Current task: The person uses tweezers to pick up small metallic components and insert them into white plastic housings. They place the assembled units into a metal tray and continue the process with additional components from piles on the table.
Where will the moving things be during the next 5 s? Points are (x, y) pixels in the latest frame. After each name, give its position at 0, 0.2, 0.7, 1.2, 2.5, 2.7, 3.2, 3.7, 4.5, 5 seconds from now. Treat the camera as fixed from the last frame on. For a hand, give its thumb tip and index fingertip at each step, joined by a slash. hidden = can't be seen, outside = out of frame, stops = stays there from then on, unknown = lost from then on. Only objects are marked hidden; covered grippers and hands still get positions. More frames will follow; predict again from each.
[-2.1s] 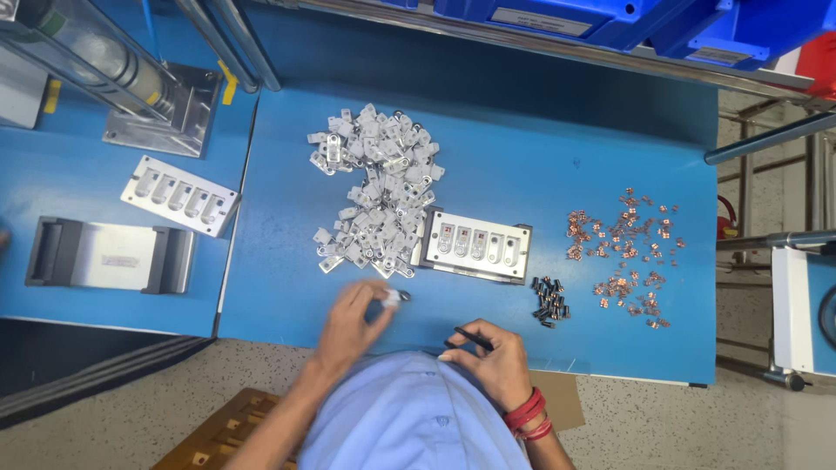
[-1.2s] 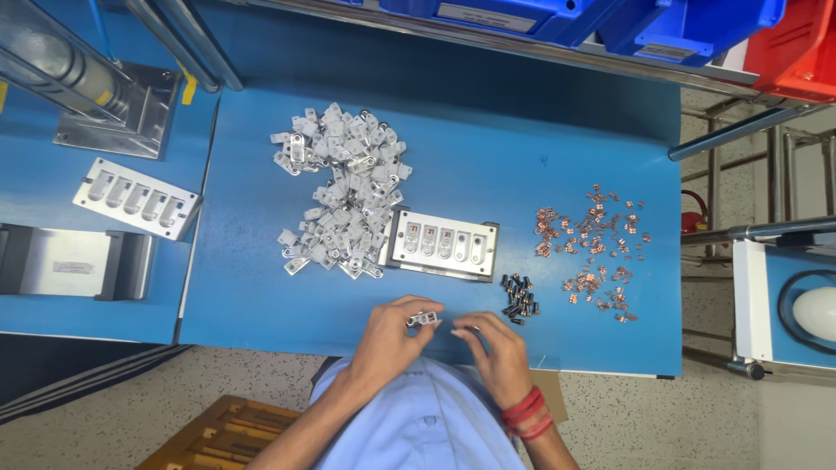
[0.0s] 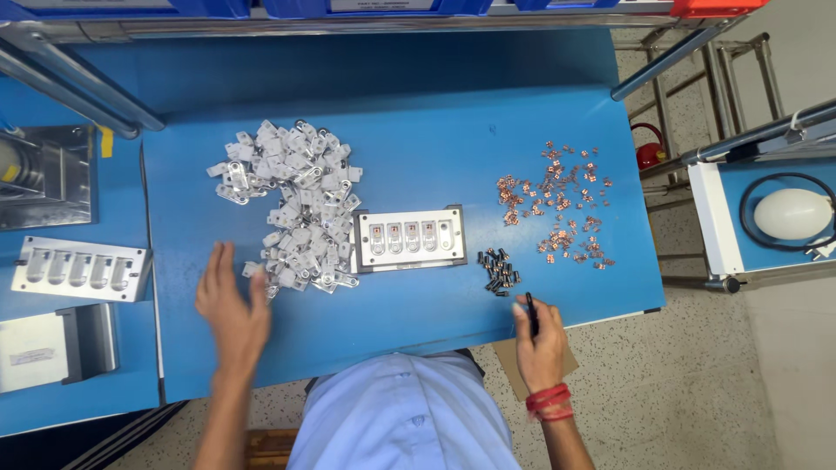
black tweezers: (532, 315) (515, 305) (449, 314) (425, 333) (467, 300) (466, 245) (476, 263) (378, 274) (407, 358) (520, 357)
five-slot metal tray: (410, 236) (410, 236) (410, 236) (410, 236) (410, 236) (410, 236) (299, 254) (17, 344) hidden hidden
five-slot metal tray: (80, 269) (80, 269) (80, 269) (80, 269) (80, 269) (80, 269) (80, 269) (80, 269) (162, 230) (420, 229)
white plastic housing: hidden (275, 302) (309, 321) (319, 329) (441, 301) (446, 245) hidden hidden hidden hidden
left hand: (260, 267)/(226, 240) (290, 325)/(257, 283) (311, 306)/(288, 286) (329, 340)/(318, 324) (433, 362)/(433, 284) (411, 272)/(417, 263) (278, 274)/(287, 255) outside/(8, 349) (180, 258)/(152, 189) (447, 259)/(454, 195)
right hand: (518, 306)/(520, 297) (491, 303)/(505, 291) (427, 321)/(436, 316) (397, 348)/(402, 337) (435, 310)/(444, 285) (442, 258)/(451, 235) (462, 262)/(464, 247) (359, 275)/(365, 267) (392, 353)/(397, 342) (505, 347)/(508, 342)

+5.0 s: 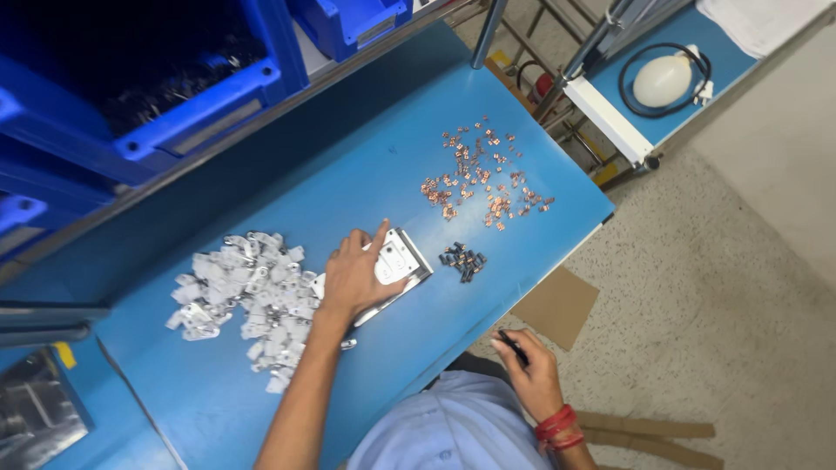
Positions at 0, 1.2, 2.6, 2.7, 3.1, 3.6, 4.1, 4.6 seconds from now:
black tweezers: (513, 347) (453, 299) (408, 377) (407, 368) (426, 335) (430, 339) (403, 361) (387, 359)
white plastic housing: hidden (303, 406) (400, 362) (407, 352) (344, 310) (334, 309) stops
white plastic housing: hidden hidden (287, 414) (287, 414) (287, 414) (293, 405) (288, 415) (355, 398)
left hand: (405, 288)/(383, 227) (330, 407)/(296, 394) (396, 374)/(390, 351) (399, 378)/(394, 351) (341, 334)/(324, 316) (323, 394)/(290, 391) (312, 412)/(274, 412) (368, 407)/(350, 383)
right hand: (495, 345)/(497, 338) (441, 311)/(441, 288) (431, 386)/(427, 383) (419, 372)/(413, 373) (430, 343)/(426, 333) (421, 347)/(417, 330) (391, 378)/(382, 368) (373, 389)/(376, 377)

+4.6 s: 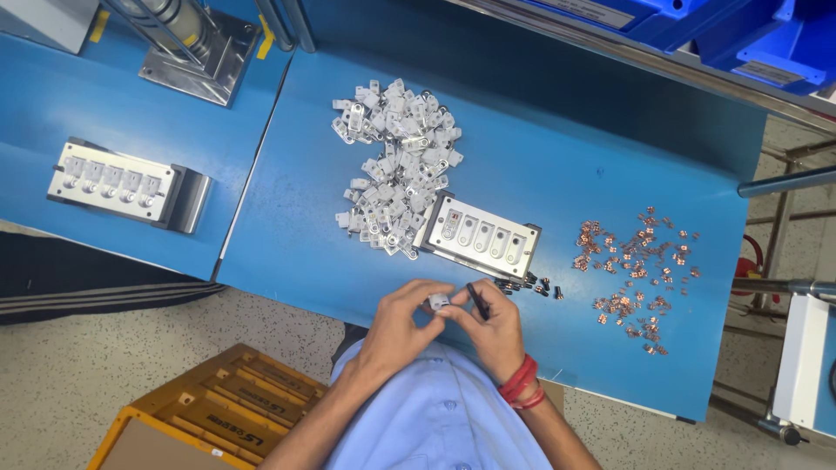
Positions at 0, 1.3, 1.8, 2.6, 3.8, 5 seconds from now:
black tweezers: (477, 302) (499, 331) (496, 323) (489, 325) (513, 306) (493, 312)
white plastic housing: (439, 302) (452, 292) (446, 295) (447, 293) (476, 232) (476, 232)
white plastic housing: hidden hidden hidden hidden (350, 223) (450, 299)
left hand: (441, 317)/(448, 288) (457, 303)/(473, 286) (459, 306)/(466, 286) (453, 300)/(473, 286) (371, 248)/(345, 205) (457, 305)/(472, 279)
right hand: (447, 309)/(455, 304) (493, 337)/(496, 324) (489, 329)/(494, 318) (480, 326)/(485, 315) (492, 314)/(503, 296) (472, 308)/(471, 298)

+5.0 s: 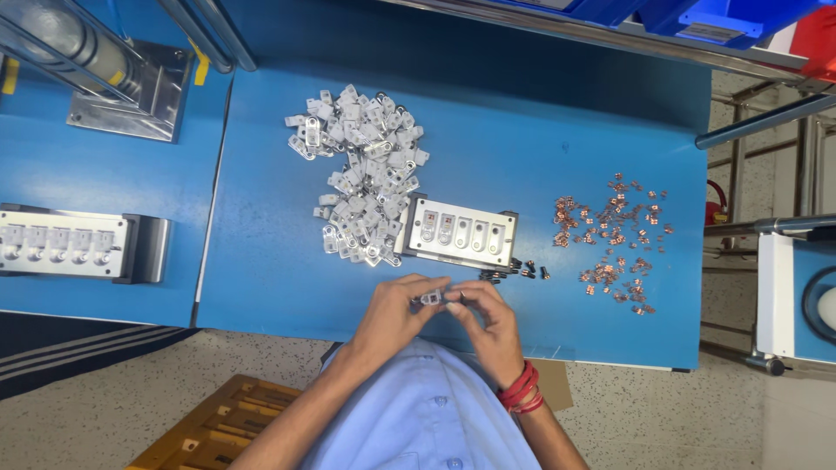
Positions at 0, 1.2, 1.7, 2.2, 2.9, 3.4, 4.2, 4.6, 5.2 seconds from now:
black tweezers: (473, 307) (534, 324) (497, 302) (463, 326) (448, 326) (503, 316) (496, 295) (471, 318) (464, 284)
white plastic housing: (431, 298) (465, 231) stops
white plastic housing: hidden hidden (332, 254) (390, 306) (416, 306) (480, 252) (482, 234) stops
white plastic housing: hidden hidden hidden hidden hidden hidden (365, 203) (309, 223) (427, 283)
left hand: (437, 306)/(447, 277) (457, 244)/(454, 215) (342, 269)/(329, 243) (400, 309)/(395, 293) (427, 312)/(434, 292) (480, 270)/(478, 248) (381, 197)/(376, 183) (312, 225)/(304, 220) (426, 305)/(435, 268)
right hand: (452, 307)/(450, 297) (524, 323)/(528, 309) (475, 299)/(490, 290) (438, 340)/(446, 326) (460, 345)/(462, 337) (508, 331)/(516, 321) (480, 304)/(489, 287) (452, 317)/(457, 307) (441, 284)/(441, 285)

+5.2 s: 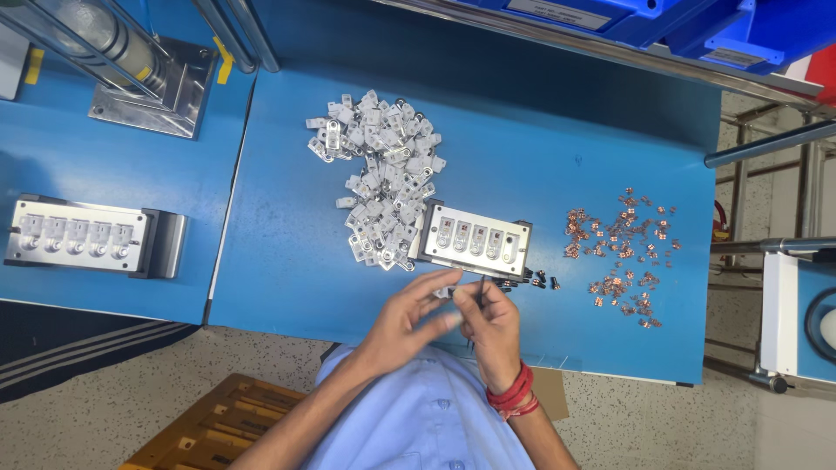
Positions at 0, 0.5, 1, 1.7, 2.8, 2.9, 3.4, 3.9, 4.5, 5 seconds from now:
black tweezers: (482, 295) (493, 302) (488, 331) (526, 272) (573, 321) (555, 336) (499, 314) (479, 330) (515, 335) (576, 327)
white plastic housing: (445, 292) (464, 307) (450, 308) (509, 263) (517, 248) (517, 248) (517, 248) (517, 248) (517, 248) hidden
white plastic housing: hidden hidden hidden hidden (467, 300) (473, 299) (457, 303) (441, 310) (469, 320) (553, 317)
left hand: (445, 315)/(455, 278) (461, 317)/(478, 291) (463, 315)/(470, 294) (344, 230)/(349, 190) (469, 298)/(477, 285) (470, 293)/(480, 283) (466, 306)/(472, 290) (449, 320)/(459, 298) (470, 327)/(488, 308) (468, 254)/(455, 246)
right hand: (460, 294)/(458, 295) (476, 306)/(477, 311) (496, 347)/(498, 343) (500, 270)/(514, 251) (547, 315)/(551, 303) (527, 332)/(526, 321) (479, 308)/(477, 300) (478, 335)/(477, 328) (510, 343)/(510, 330) (541, 328)/(557, 307)

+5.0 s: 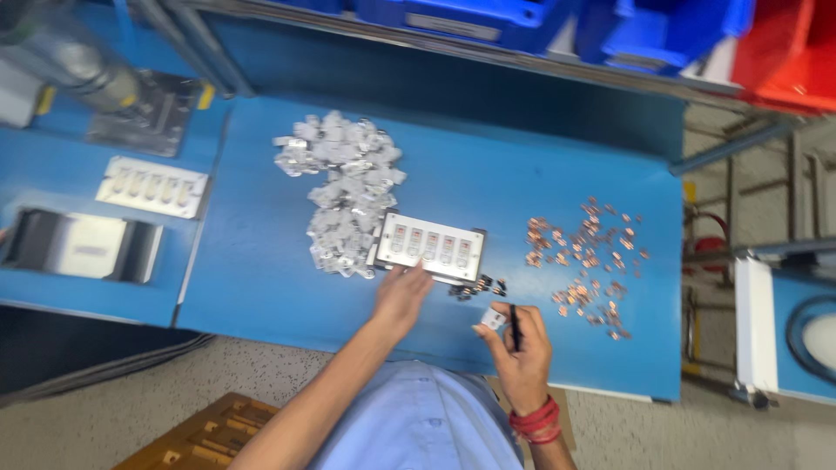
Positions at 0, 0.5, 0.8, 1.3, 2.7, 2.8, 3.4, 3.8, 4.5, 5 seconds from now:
black tweezers: (515, 328) (430, 313) (369, 308) (402, 319) (469, 317) (457, 315) (397, 308) (435, 302) (511, 291) (471, 338)
five-slot metal tray: (430, 247) (91, 246) (32, 244) (64, 238) stops
five-slot metal tray: (151, 187) (151, 187) (151, 187) (157, 181) (439, 244) stops
white plastic housing: (492, 319) (423, 307) (368, 300) (396, 315) (431, 304) (413, 303) (392, 306) (399, 238) stops
left hand: (422, 261)/(415, 255) (68, 254)/(80, 246) (13, 250)/(27, 245) (161, 195)/(169, 159) (431, 313)/(443, 288) (415, 313)/(431, 288) (385, 310)/(405, 291) (395, 253)/(398, 232) (357, 251)/(353, 229) (348, 245)/(355, 234)
right hand: (481, 330)/(496, 307) (405, 313)/(415, 293) (346, 314)/(355, 292) (376, 322)/(388, 297) (440, 325)/(451, 299) (446, 315)/(445, 305) (408, 323)/(407, 313) (442, 319)/(445, 310) (500, 294)/(508, 275) (450, 331)/(458, 324)

